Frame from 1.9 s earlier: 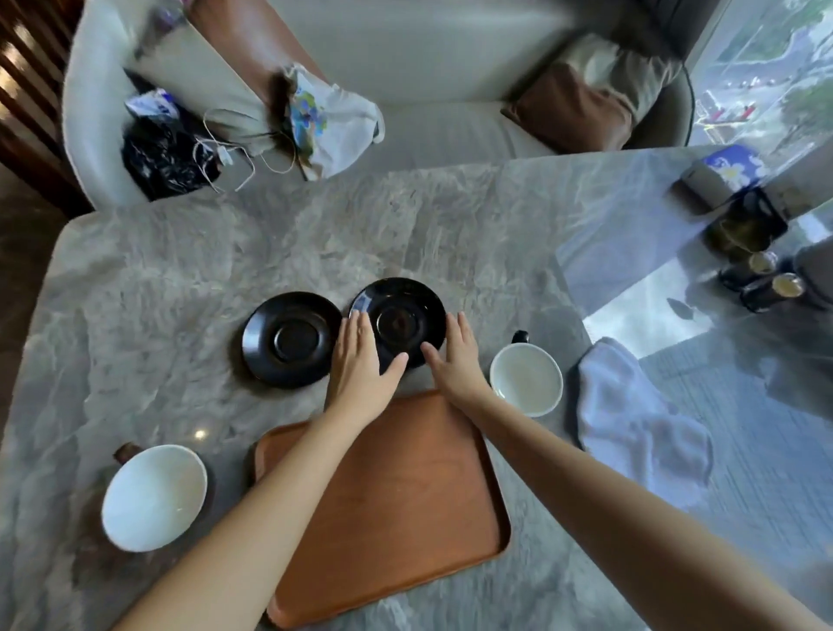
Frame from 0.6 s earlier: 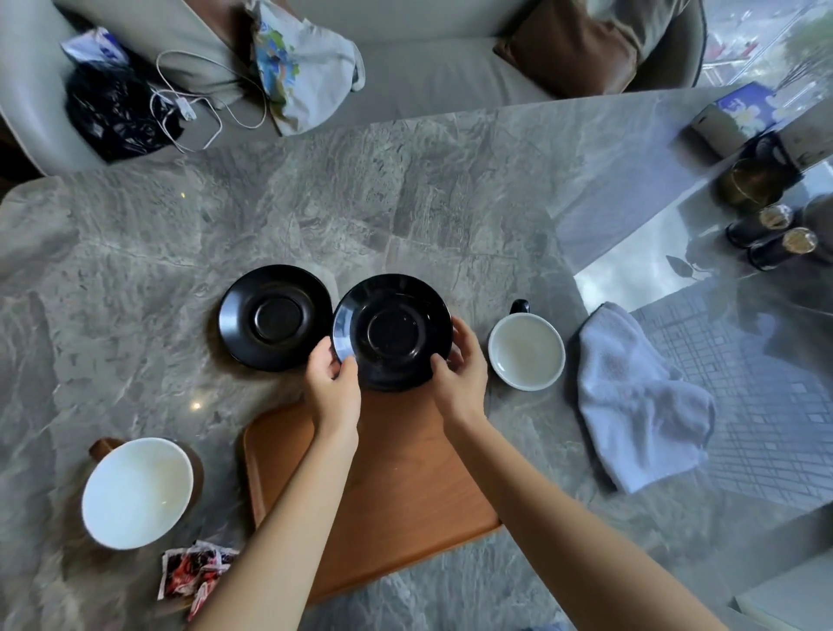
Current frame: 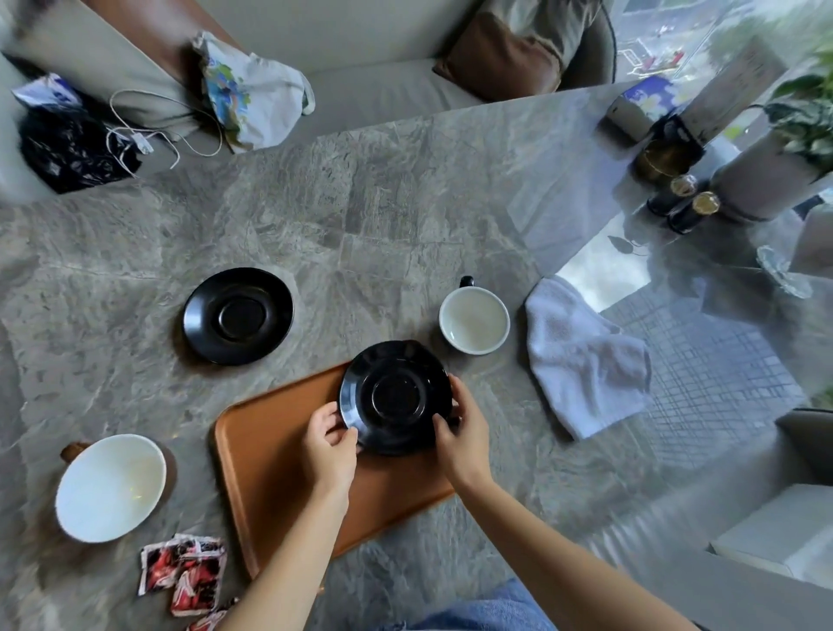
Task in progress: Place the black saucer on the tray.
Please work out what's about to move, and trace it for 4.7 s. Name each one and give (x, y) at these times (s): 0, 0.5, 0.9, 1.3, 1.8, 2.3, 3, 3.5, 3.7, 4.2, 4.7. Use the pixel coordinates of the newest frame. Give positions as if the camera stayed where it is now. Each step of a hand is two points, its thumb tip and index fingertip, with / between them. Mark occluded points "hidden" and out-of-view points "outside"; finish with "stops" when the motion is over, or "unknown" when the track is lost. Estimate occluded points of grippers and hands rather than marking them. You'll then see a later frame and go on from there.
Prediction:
matte black saucer: (238, 316) (238, 316) (238, 316) (238, 316) (238, 316) (238, 316) (234, 319) (250, 396) (262, 430) (261, 448) (266, 445)
left hand: (350, 431)/(341, 403) (354, 431)/(340, 405) (358, 429)/(336, 409) (360, 426)/(340, 412) (263, 393)/(255, 387) (211, 357)/(196, 359) (217, 372)/(210, 364) (232, 449)/(247, 456) (242, 481)/(261, 506) (242, 496)/(249, 535) (242, 491)/(210, 491)
right hand: (436, 421)/(445, 377) (440, 427)/(437, 376) (443, 407)/(448, 371) (442, 403)/(454, 373) (375, 365)/(375, 393) (275, 337)/(295, 330) (287, 336)/(292, 332) (311, 371)/(299, 365) (316, 392)/(303, 387) (312, 403)/(282, 392) (308, 405)/(313, 376)

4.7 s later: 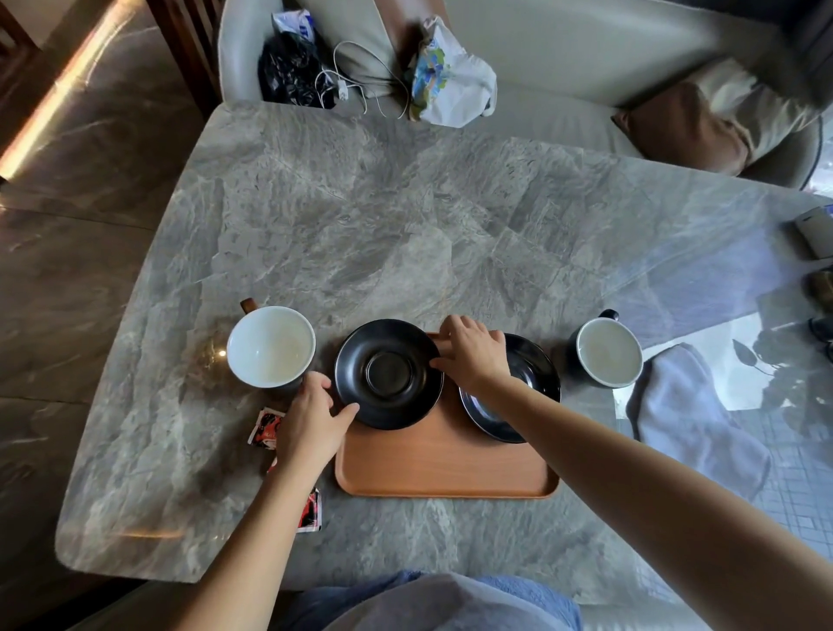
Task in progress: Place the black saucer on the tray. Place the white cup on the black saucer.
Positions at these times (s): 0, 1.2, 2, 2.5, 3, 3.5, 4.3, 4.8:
white cup with brown handle: (271, 346) (271, 346) (271, 346) (271, 346) (275, 346) (315, 352) (393, 370) (394, 368)
left hand: (354, 402)/(329, 389) (363, 398)/(338, 393) (350, 401)/(336, 390) (236, 381)/(226, 383) (260, 378)/(247, 370) (295, 385)/(281, 360) (379, 399)/(375, 381) (384, 398)/(376, 384)
right hand: (431, 357)/(443, 335) (431, 350)/(435, 329) (427, 348)/(436, 329) (321, 348)/(326, 330) (306, 360)/(311, 331) (348, 365)/(349, 333) (423, 378)/(421, 354) (429, 374)/(417, 343)

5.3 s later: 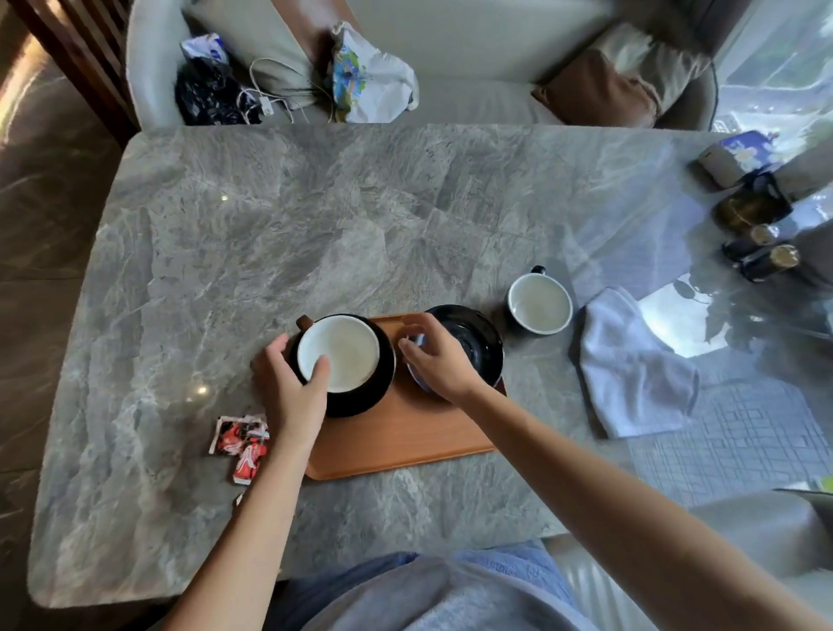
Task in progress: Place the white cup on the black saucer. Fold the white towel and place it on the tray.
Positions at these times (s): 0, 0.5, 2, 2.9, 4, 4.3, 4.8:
white cup with black handle: (539, 303) (539, 303) (458, 345) stops
white towel: (633, 368) (633, 368) (633, 368) (633, 368) (623, 365) (621, 358) (656, 279)
left hand: (322, 359)/(287, 336) (513, 332)/(490, 316) (433, 345)/(428, 336) (459, 351)/(420, 313) (635, 437)/(620, 405) (608, 404)/(614, 396) (601, 257)/(605, 250)
right hand: (400, 339)/(402, 321) (552, 313)/(557, 295) (480, 359)/(489, 352) (494, 357)/(503, 342) (667, 422)/(656, 393) (665, 401)/(657, 397) (770, 236)/(759, 229)

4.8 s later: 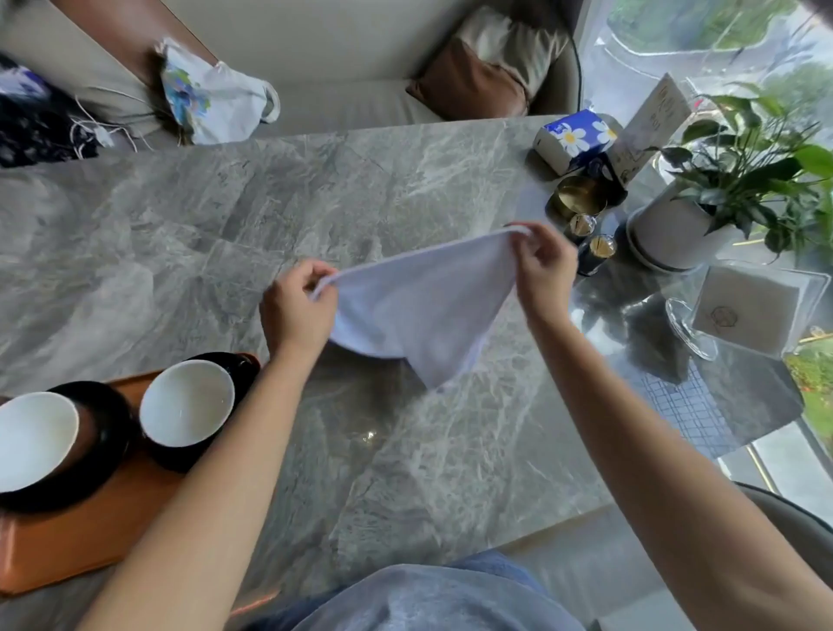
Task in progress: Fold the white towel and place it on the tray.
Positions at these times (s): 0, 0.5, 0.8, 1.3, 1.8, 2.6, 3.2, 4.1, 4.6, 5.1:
white towel: (423, 299) (422, 262) (425, 403) (430, 404) (424, 404) (420, 404) (418, 364) (412, 352) (411, 350) (418, 436)
left hand: (326, 289)/(335, 279) (282, 247)/(307, 257) (340, 420)/(345, 423) (330, 375)/(333, 390) (322, 385)/(316, 401) (378, 420)/(348, 379) (390, 457)/(388, 405) (370, 428)/(374, 423) (368, 413)/(369, 412) (386, 401)/(391, 401)
right hand: (515, 243)/(501, 236) (550, 214)/(535, 225) (506, 388)/(500, 405) (510, 345)/(515, 359) (498, 344)/(506, 360) (468, 388)/(469, 352) (398, 370)/(401, 334) (421, 475)/(424, 440) (441, 400)/(451, 416) (456, 389)/(464, 406)

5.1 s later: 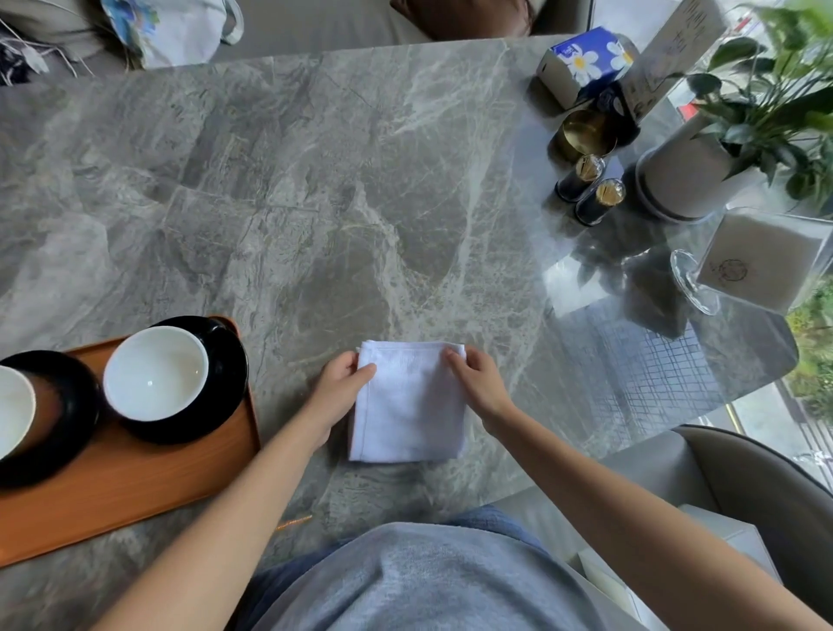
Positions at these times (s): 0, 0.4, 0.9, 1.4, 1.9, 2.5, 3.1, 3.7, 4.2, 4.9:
white towel: (409, 401) (405, 404) (407, 403) (407, 402) (406, 400) (406, 404) (407, 399) (400, 351) (408, 362) (409, 385)
left hand: (375, 365)/(379, 366) (361, 376)/(355, 381) (363, 372)/(361, 378) (384, 395)/(388, 356) (399, 410)/(389, 361) (397, 407)/(382, 364) (375, 462)/(386, 436) (375, 411)/(387, 384) (365, 394)/(366, 379) (365, 373)/(354, 378)
right hand: (448, 351)/(457, 368) (442, 358)/(444, 357) (446, 354)/(456, 348) (426, 372)/(429, 339) (395, 404)/(410, 355) (411, 404)/(425, 359) (420, 465)/(417, 431) (422, 393)/(415, 382) (451, 398)/(450, 386) (454, 385)/(461, 367)

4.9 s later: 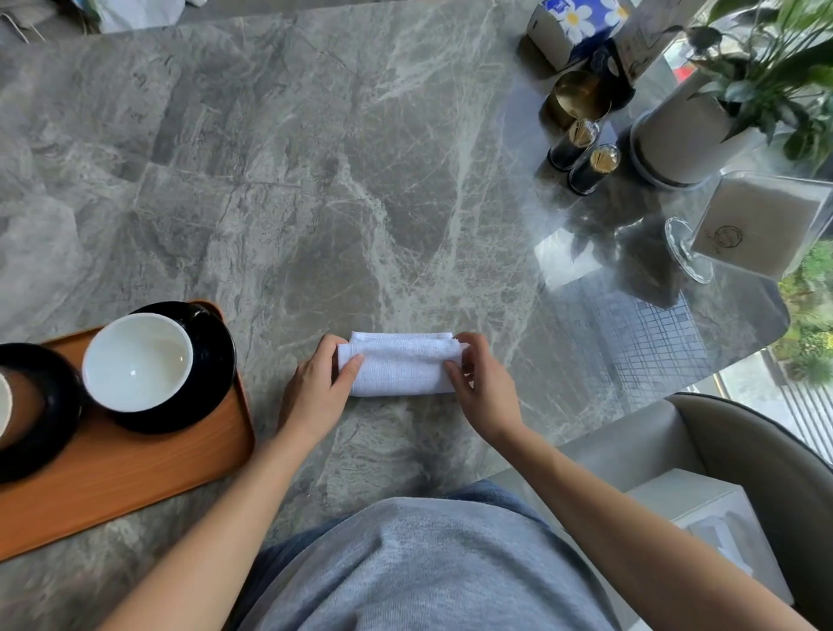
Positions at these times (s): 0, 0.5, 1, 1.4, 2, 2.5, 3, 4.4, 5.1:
white towel: (402, 364) (402, 366) (399, 366) (398, 366) (399, 365) (396, 365) (397, 366) (400, 366) (290, 411)
left hand: (357, 354)/(346, 360) (359, 348)/(345, 352) (361, 345)/(340, 353) (361, 341)/(342, 349) (387, 379)/(387, 338) (380, 358)/(364, 315) (381, 360)/(362, 316) (395, 350)/(391, 342) (249, 403)/(250, 377)
right hand: (448, 362)/(455, 345) (449, 358)/(452, 337) (446, 350)/(434, 332) (445, 351)/(437, 327) (406, 380)/(406, 334) (416, 354)/(425, 311) (417, 353)/(425, 311) (422, 356)/(424, 335) (340, 379)/(333, 376)

